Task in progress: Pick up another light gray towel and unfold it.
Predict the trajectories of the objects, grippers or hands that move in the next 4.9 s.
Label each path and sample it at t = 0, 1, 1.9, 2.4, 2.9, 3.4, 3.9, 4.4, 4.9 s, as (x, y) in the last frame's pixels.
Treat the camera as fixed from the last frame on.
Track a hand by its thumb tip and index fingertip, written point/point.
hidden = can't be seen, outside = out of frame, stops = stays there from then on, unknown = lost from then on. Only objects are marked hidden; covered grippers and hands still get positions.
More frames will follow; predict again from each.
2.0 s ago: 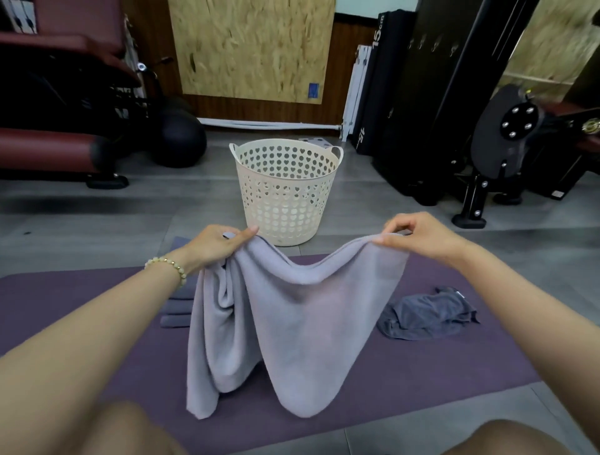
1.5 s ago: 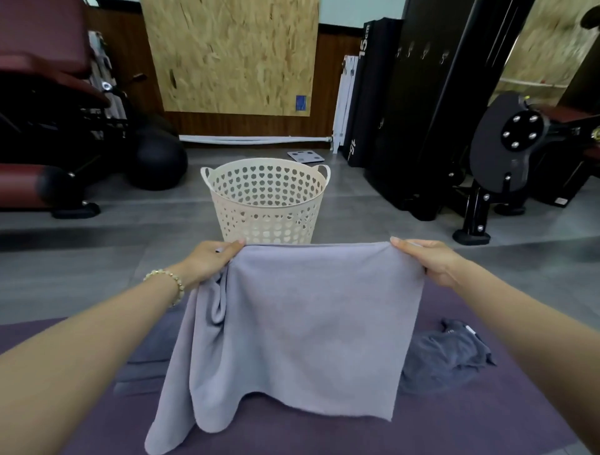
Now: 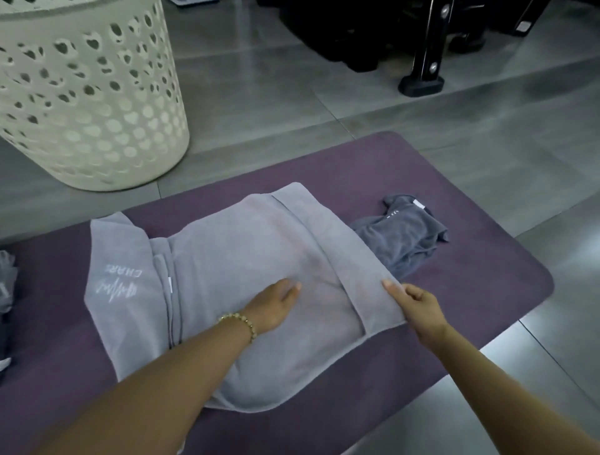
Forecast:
light gray towel: (239, 281) (241, 337) (93, 351) outside hidden hidden hidden hidden hidden
left hand: (299, 285)/(293, 279) (125, 296)/(133, 295) outside unknown
right hand: (384, 285)/(396, 303) (185, 279)/(195, 290) outside outside unknown

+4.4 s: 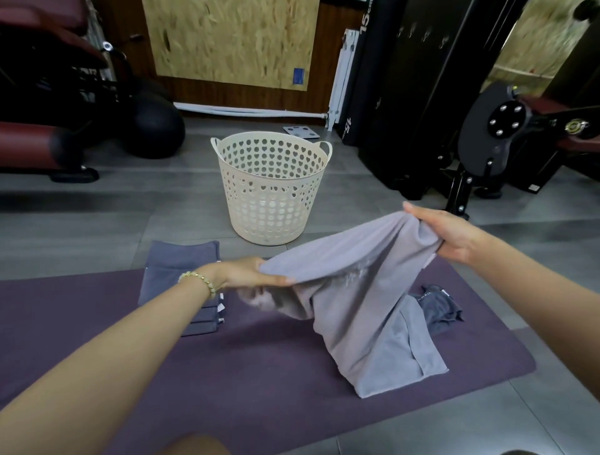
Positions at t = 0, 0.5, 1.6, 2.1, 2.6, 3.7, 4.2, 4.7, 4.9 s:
light gray towel: (361, 300) (354, 321) (378, 331) (388, 331) (384, 330) (355, 283) (353, 194) (332, 259) (319, 291)
left hand: (299, 282)/(291, 289) (299, 240)/(293, 249) (369, 286)/(363, 284) (380, 279)/(378, 283) (386, 280)/(384, 285) (322, 206)/(322, 216) (248, 85)/(254, 92) (212, 116)/(218, 121) (235, 178)/(240, 181)
right hand: (398, 207)/(392, 220) (401, 286)/(397, 290) (444, 356)/(446, 364) (453, 353)/(446, 355) (434, 359)/(441, 366) (431, 282)/(427, 288) (513, 161)/(484, 168) (487, 154)/(454, 152) (435, 210)/(412, 205)

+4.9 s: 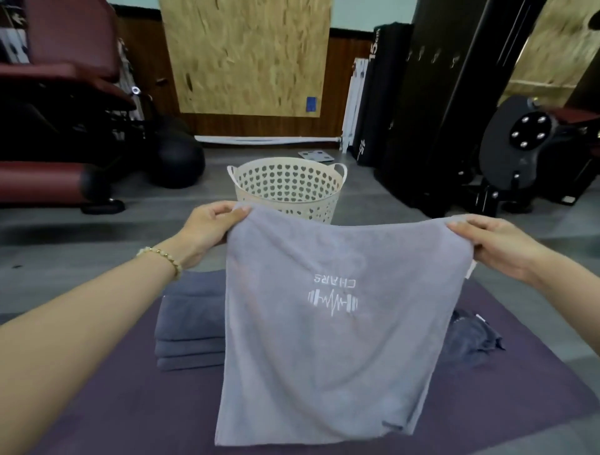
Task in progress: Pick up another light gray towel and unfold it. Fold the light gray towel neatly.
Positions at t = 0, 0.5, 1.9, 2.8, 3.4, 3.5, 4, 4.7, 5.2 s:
light gray towel: (337, 324) (348, 297) (317, 360) (319, 362) (314, 364) (315, 362) (315, 363) (316, 363) (319, 368)
left hand: (248, 206)/(253, 209) (263, 241)/(268, 242) (263, 388)/(249, 382) (248, 381)/(252, 389) (329, 417)/(329, 405) (337, 429)/(334, 409) (341, 448)/(337, 415) (341, 440)/(339, 416) (261, 417)/(241, 409)
right hand: (462, 232)/(436, 226) (443, 257)/(427, 252) (377, 420)/(385, 427) (396, 413)/(385, 415) (387, 444)/(387, 448) (390, 432)/(386, 434) (380, 445)/(383, 448) (395, 433)/(387, 433) (381, 442)/(380, 442)

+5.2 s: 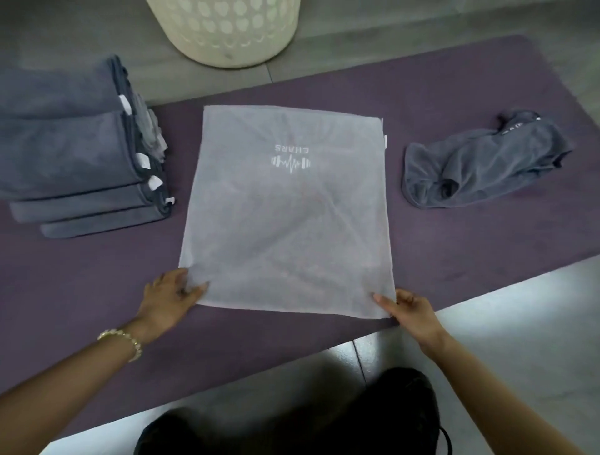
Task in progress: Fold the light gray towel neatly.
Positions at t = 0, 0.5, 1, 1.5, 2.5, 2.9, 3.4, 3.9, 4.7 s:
light gray towel: (291, 214) (287, 217) (290, 217) (286, 214) (294, 218) (293, 219) (293, 217) (291, 218) (290, 195)
left hand: (211, 283)/(186, 272) (181, 271)/(192, 271) (188, 293)/(180, 300) (327, 277)/(327, 254) (388, 317)/(392, 288) (392, 314)/(388, 284) (229, 273)/(201, 252) (192, 279)/(186, 288) (171, 194)/(179, 199)
right hand: (375, 295)/(374, 294) (383, 288)/(383, 306) (388, 306)/(389, 301) (382, 284)/(397, 293) (393, 302)/(405, 300) (403, 305)/(398, 306) (384, 294)/(392, 302) (391, 268)/(396, 287) (414, 213)/(406, 210)

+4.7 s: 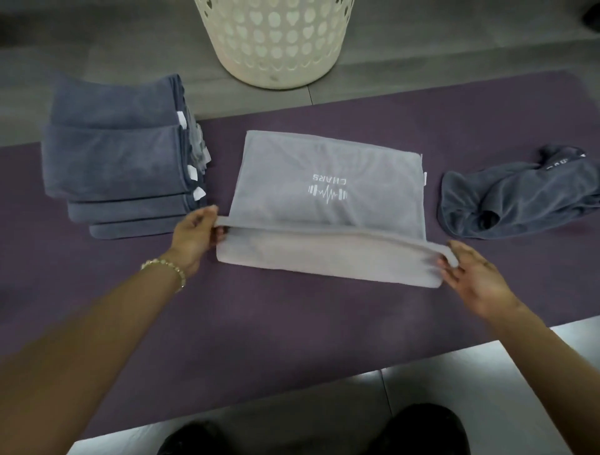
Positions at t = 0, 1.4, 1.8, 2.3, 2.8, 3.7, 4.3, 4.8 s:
light gray towel: (330, 216) (324, 264) (325, 265) (322, 257) (322, 262) (323, 257) (326, 241) (327, 231)
left hand: (216, 206)/(222, 211) (242, 249)/(226, 241) (246, 202)/(235, 191) (244, 172)/(240, 182) (242, 189)/(230, 185) (277, 259)/(272, 256) (255, 206)/(262, 210) (240, 181)/(238, 187)
right hand: (455, 244)/(446, 240) (413, 277)/(429, 281) (407, 208)/(413, 214) (419, 191)/(426, 208) (403, 205)/(414, 212) (402, 233)/(422, 214) (413, 229)/(404, 226) (418, 196)/(426, 207)

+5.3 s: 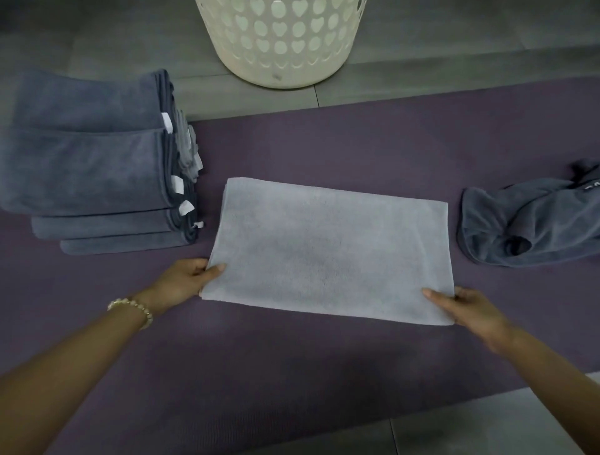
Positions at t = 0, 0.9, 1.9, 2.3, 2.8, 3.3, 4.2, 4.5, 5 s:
light gray towel: (333, 253) (330, 268) (331, 268) (328, 260) (329, 266) (333, 266) (352, 270) (395, 274) (394, 269)
left hand: (226, 264)/(228, 272) (221, 219)/(220, 222) (258, 219)/(241, 193) (309, 295)/(304, 266) (252, 272)/(226, 240) (213, 236)/(217, 253) (276, 220)/(275, 199) (355, 250)/(358, 218) (377, 244)/(374, 212)
right hand: (415, 292)/(419, 295) (430, 223)/(434, 233) (414, 234)/(433, 214) (331, 300)/(335, 270) (418, 301)/(427, 274) (276, 273)/(271, 246) (341, 239)/(337, 217) (439, 271)/(435, 256) (435, 226)/(434, 221)

